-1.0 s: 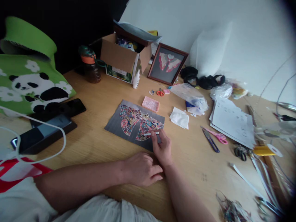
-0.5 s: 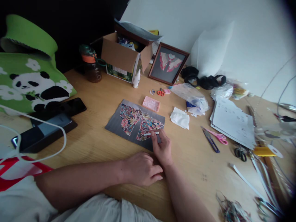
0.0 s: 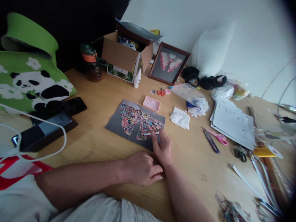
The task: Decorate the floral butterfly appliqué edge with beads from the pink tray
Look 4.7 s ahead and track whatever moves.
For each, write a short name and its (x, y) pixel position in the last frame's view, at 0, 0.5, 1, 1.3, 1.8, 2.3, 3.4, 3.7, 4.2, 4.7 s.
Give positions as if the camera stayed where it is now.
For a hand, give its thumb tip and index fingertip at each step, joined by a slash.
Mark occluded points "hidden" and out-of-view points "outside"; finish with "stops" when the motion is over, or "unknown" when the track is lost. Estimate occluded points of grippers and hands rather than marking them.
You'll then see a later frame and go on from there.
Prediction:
white bead picker pen: (151, 133) (152, 133) (152, 134) (154, 132) (162, 99) (161, 101) (161, 101) (164, 105) (155, 131) (153, 132)
left hand: (161, 178)/(157, 172) (161, 178)/(157, 172) (161, 178)/(157, 173) (161, 175)/(155, 171) (158, 159)/(156, 157) (159, 162)/(157, 161) (159, 162)/(156, 161) (160, 164)/(155, 162) (164, 176)/(157, 172) (163, 175)/(155, 172)
right hand: (153, 132)/(150, 135) (153, 132)/(150, 136) (153, 132)/(150, 136) (156, 130)/(153, 133) (163, 95)/(160, 103) (161, 97)/(158, 104) (161, 98)/(159, 104) (166, 102)/(163, 108) (156, 128)/(154, 134) (154, 130)/(152, 136)

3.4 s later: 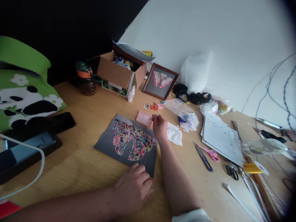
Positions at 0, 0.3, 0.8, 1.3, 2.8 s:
white bead picker pen: (154, 118) (157, 123) (148, 152) (146, 152) (145, 152)
left hand: (152, 189)/(149, 187) (153, 191)/(148, 189) (158, 208)/(149, 203) (157, 206)/(148, 202) (156, 205)/(147, 203)
right hand: (154, 115)/(152, 121) (159, 120)/(156, 125) (148, 149)/(146, 154) (146, 150)/(145, 156) (146, 150)/(144, 155)

